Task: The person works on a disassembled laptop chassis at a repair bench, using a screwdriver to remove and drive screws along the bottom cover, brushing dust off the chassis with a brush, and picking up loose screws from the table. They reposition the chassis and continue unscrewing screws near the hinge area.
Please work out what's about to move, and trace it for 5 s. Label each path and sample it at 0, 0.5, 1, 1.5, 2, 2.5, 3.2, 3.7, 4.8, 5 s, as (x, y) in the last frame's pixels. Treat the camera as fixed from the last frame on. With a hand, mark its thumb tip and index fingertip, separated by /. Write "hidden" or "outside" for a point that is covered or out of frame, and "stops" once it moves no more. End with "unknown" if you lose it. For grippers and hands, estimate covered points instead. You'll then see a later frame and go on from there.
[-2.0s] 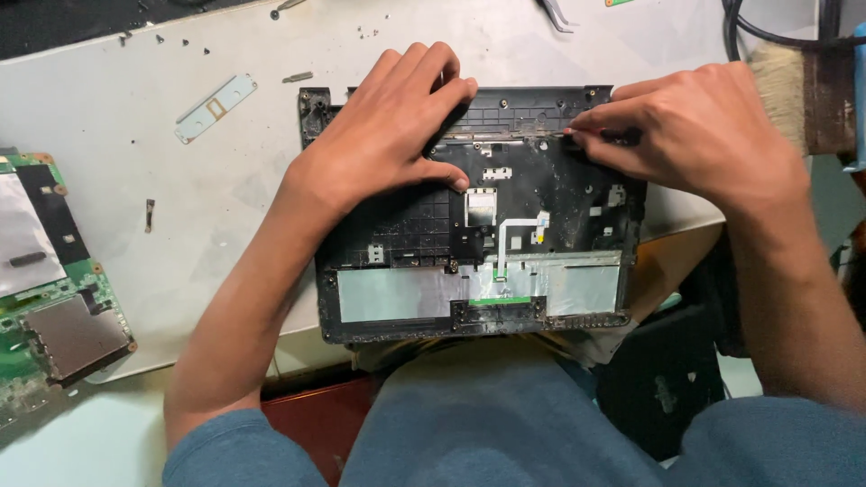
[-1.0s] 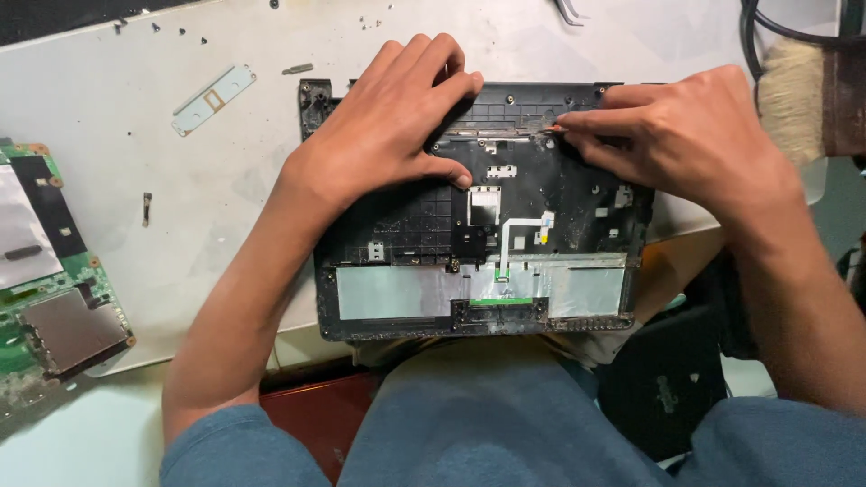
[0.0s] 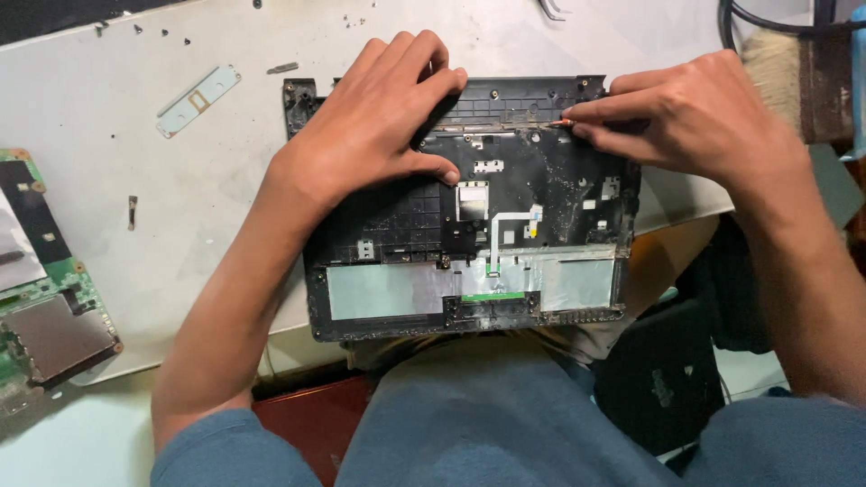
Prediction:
orange and black screwdriver: (590, 124) (605, 124) (606, 130) (630, 129) (631, 129) (632, 126) (635, 130) (668, 124) (640, 128) (655, 130)
right hand: (583, 132)/(567, 109) (597, 143)/(589, 109) (589, 143)/(554, 114) (626, 142)/(583, 113) (603, 144)/(573, 109) (609, 139)/(571, 109) (617, 140)/(573, 114) (646, 135)/(613, 112) (609, 139)/(573, 117) (624, 137)/(592, 117)

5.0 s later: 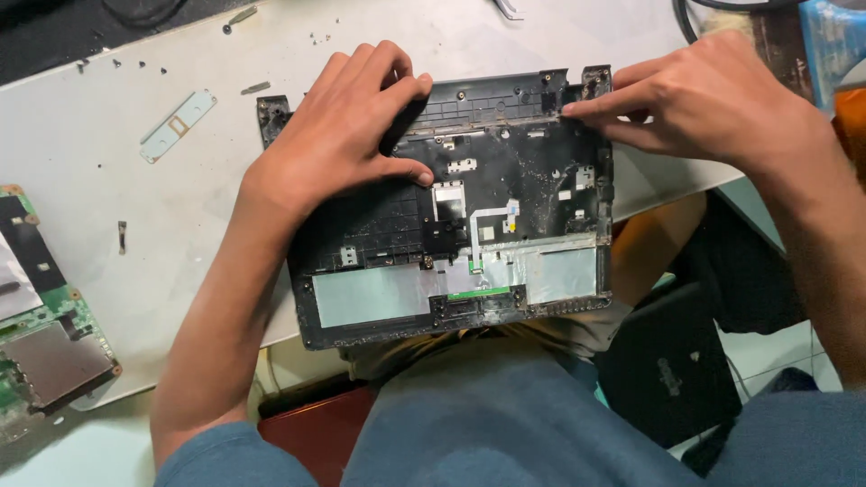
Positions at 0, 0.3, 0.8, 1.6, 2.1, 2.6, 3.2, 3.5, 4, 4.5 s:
orange and black screwdriver: (625, 116) (615, 116) (619, 115) (626, 116) (633, 110) (642, 110) (641, 118) (646, 128) (648, 183) (607, 184)
left hand: (436, 186)/(421, 97) (437, 183)/(421, 100) (438, 186)/(419, 102) (431, 181)/(421, 96) (431, 182)/(419, 97) (430, 181)/(423, 91) (430, 180)/(420, 94) (430, 180)/(421, 92) (538, 183)/(537, 69) (544, 185)/(541, 70)
right hand: (596, 126)/(563, 109) (589, 130)/(551, 112) (598, 129)/(557, 108) (598, 128)/(561, 107) (601, 125)/(598, 100) (612, 130)/(595, 102) (610, 126)/(601, 107) (611, 132)/(598, 108) (636, 180)/(630, 154) (601, 185)/(610, 142)

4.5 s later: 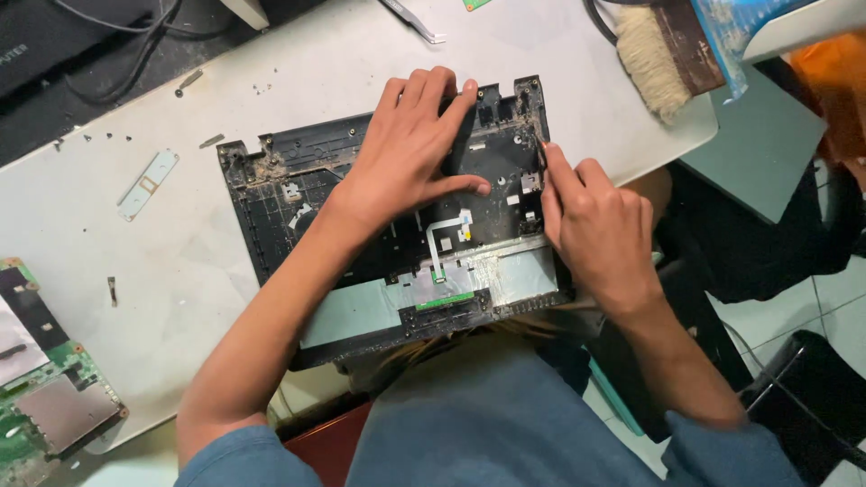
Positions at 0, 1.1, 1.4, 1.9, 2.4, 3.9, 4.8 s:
black laptop chassis: (403, 221) (410, 225) (408, 221) (408, 221) (415, 222) (503, 279) (488, 304)
orange and black screwdriver: (552, 183) (584, 152) (548, 188) (567, 162) (608, 123) hidden hidden
left hand: (494, 192)/(470, 87) (417, 126)/(415, 72) (493, 188)/(486, 145) (432, 100)/(413, 97) (273, 187)/(254, 162) (365, 263)/(328, 219) (310, 252)/(302, 235)
right hand: (547, 184)/(547, 144) (565, 153)/(561, 120) (528, 193)/(518, 162) (546, 167)/(539, 141) (595, 127)/(601, 90) (554, 203)/(639, 202) (548, 250)/(617, 269)

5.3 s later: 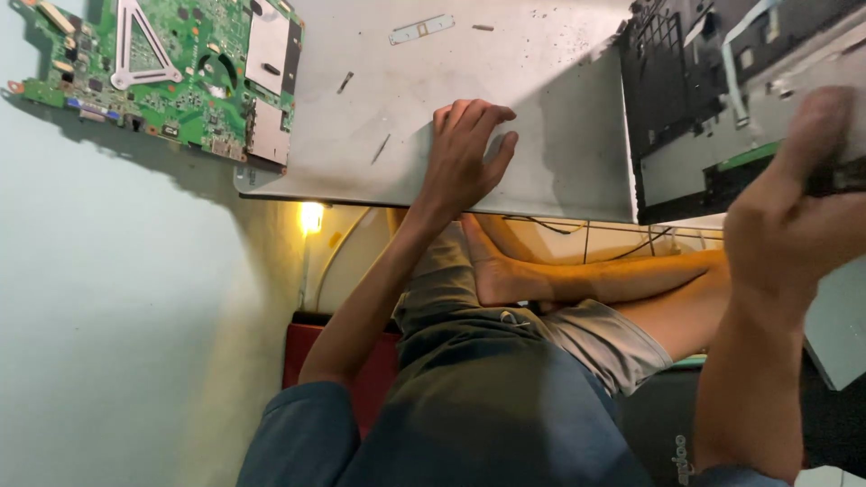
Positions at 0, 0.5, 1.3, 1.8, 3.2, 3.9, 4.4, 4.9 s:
black laptop chassis: (751, 95) (751, 103) (751, 112) (582, 187) (589, 179) stops
blue-handled paintbrush: outside outside outside outside (680, 138) (584, 82) (518, 108) (602, 56)
left hand: (512, 133)/(512, 121) (515, 135)/(515, 125) (515, 117)/(510, 86) (496, 127)/(493, 94) (514, 190)/(506, 145) (515, 185)/(504, 145) (515, 187)/(499, 151) (516, 188)/(495, 146)

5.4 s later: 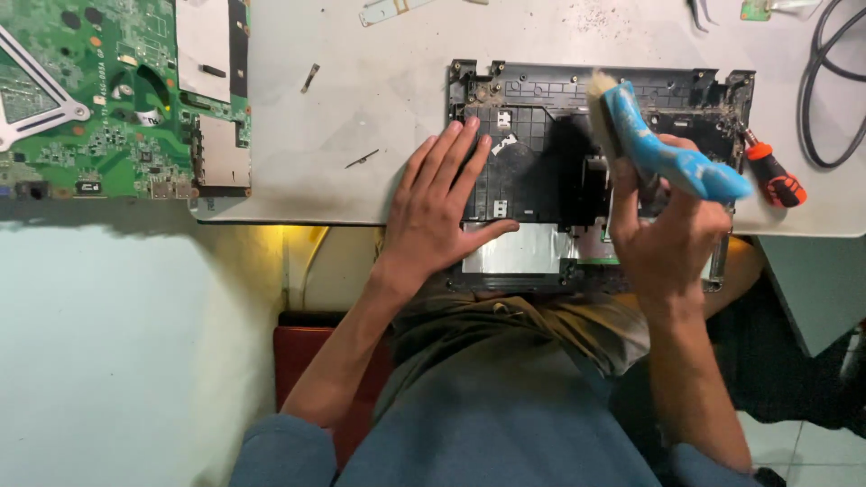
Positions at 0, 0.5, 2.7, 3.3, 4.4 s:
orange and black screwdriver: (769, 169) hidden (760, 169) (637, 3) (599, 0)
blue-handled paintbrush: (628, 127) (763, 152) outside stops
left hand: (520, 223)/(490, 136) (486, 240)/(482, 223) unknown
right hand: (611, 171)/(646, 151) (751, 171)/(822, 167) (745, 189)/(779, 159) (631, 9)/outside (594, 8)/outside

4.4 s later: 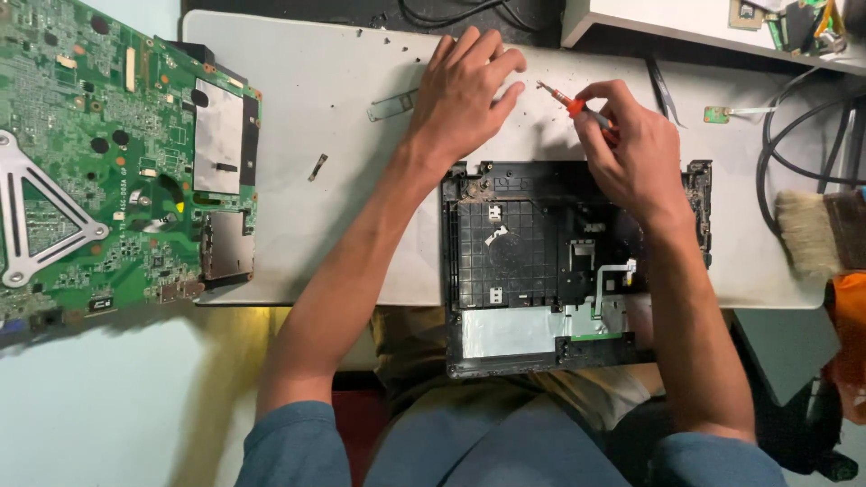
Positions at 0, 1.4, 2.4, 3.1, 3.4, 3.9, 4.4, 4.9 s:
orange and black screwdriver: (590, 116) (710, 248) (609, 224) (440, 67) (408, 58) (431, 31) stops
left hand: (522, 87)/(515, 72) outside/(666, 6) (381, 237)/(363, 227) (352, 227)/(340, 232) (351, 228)/(341, 233) (360, 229)/(347, 236) (358, 232)/(350, 239) (393, 13)/(389, 2)
right hand: (584, 118)/(582, 106) (705, 249)/(697, 229) (598, 235)/(599, 197) (433, 76)/(434, 52) (405, 68)/(402, 43) (431, 47)/(425, 16) stops

